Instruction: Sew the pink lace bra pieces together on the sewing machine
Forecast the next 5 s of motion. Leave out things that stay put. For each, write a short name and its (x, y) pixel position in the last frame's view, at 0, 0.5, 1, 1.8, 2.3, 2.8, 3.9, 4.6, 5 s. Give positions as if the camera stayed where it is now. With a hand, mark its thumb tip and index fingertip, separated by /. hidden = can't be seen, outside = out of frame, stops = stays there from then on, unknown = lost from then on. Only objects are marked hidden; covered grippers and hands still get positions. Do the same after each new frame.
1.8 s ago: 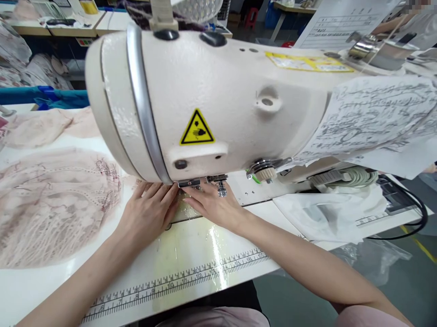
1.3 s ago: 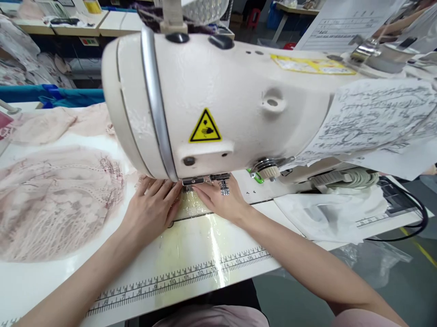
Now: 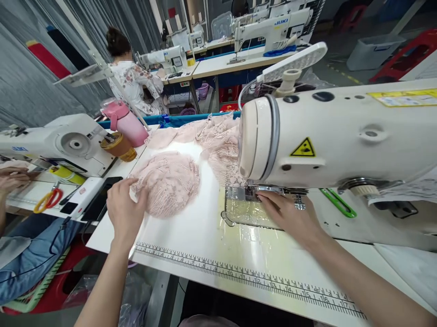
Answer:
pink lace bra piece: (166, 183) (182, 190) (204, 198) (226, 246) (226, 240) (236, 245) (233, 238) stops
right hand: (263, 201)/(257, 194) (268, 193)/(262, 192) (272, 192)/(265, 192) (265, 198)/(254, 190) (269, 204)/(269, 198) (274, 199)/(262, 194) unknown

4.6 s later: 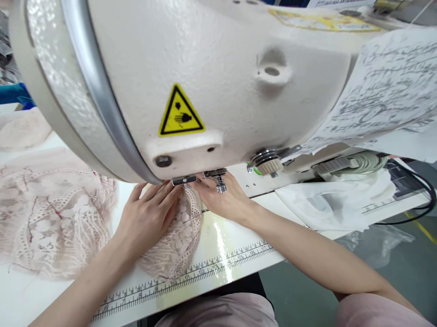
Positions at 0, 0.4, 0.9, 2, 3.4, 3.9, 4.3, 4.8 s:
pink lace bra piece: (178, 233) (177, 233) (177, 231) (166, 214) (169, 211) stops

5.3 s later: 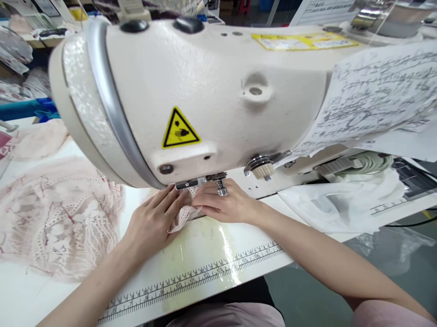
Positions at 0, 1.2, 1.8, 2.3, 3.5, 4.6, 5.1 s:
pink lace bra piece: (179, 211) (172, 210) (173, 209) (176, 209) (169, 208) (170, 207) (173, 205)
left hand: (184, 217)/(186, 192) (171, 214)/(178, 202) (168, 210)/(177, 195) (181, 215)/(187, 193) (167, 215)/(184, 195) (175, 214)/(183, 193) (180, 213)/(185, 191)
right hand: (198, 202)/(194, 204) (189, 205)/(185, 210) (193, 200)/(186, 204) (200, 192)/(193, 195) (191, 199)/(184, 203) (195, 198)/(188, 206) (199, 193)/(195, 199)

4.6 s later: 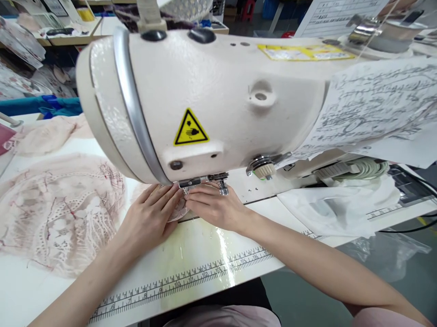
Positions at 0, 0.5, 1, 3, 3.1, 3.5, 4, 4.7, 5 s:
pink lace bra piece: (172, 205) (175, 204) (174, 199) (169, 198) (169, 198) (168, 197) (170, 196) (170, 194) (167, 193)
right hand: (197, 197)/(190, 205) (200, 193)/(196, 198) unknown

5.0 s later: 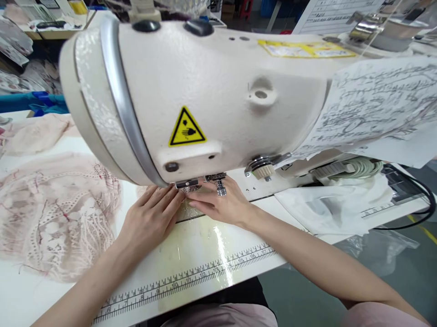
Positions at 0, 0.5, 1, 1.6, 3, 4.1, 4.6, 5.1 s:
right hand: (192, 200)/(187, 194) (188, 204)/(183, 196) (189, 200)/(183, 190) (192, 197)/(185, 185) stops

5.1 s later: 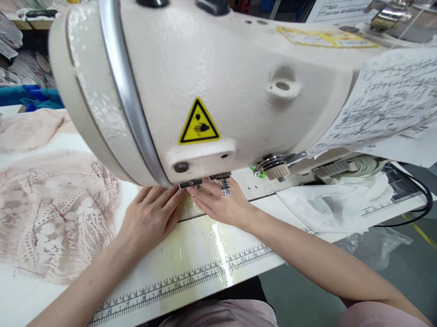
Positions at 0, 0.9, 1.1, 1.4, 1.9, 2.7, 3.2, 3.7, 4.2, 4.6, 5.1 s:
pink lace bra piece: (166, 192) (164, 190) (164, 190) (164, 188) (147, 182) (161, 183) (161, 183) (161, 183) (161, 183) (161, 183) hidden
pink lace bra piece: (57, 216) (57, 216) (57, 216) (57, 216) (57, 216) (41, 229) (81, 270) (130, 320) (180, 243) (190, 242) (177, 237)
left hand: (178, 205)/(187, 186) (178, 203)/(184, 184) (178, 204)/(182, 185) (178, 203)/(180, 182) (177, 204)/(179, 182) (39, 280)/(30, 292) unknown
right hand: (197, 196)/(188, 186) (195, 195)/(186, 182) (194, 195)/(184, 182) (193, 194)/(189, 182) (195, 188)/(193, 185) (198, 193)/(194, 195) (200, 189)/(197, 193) (200, 189)/(197, 193) (197, 195)/(193, 192) (199, 195)/(197, 195) (196, 195)/(192, 191)

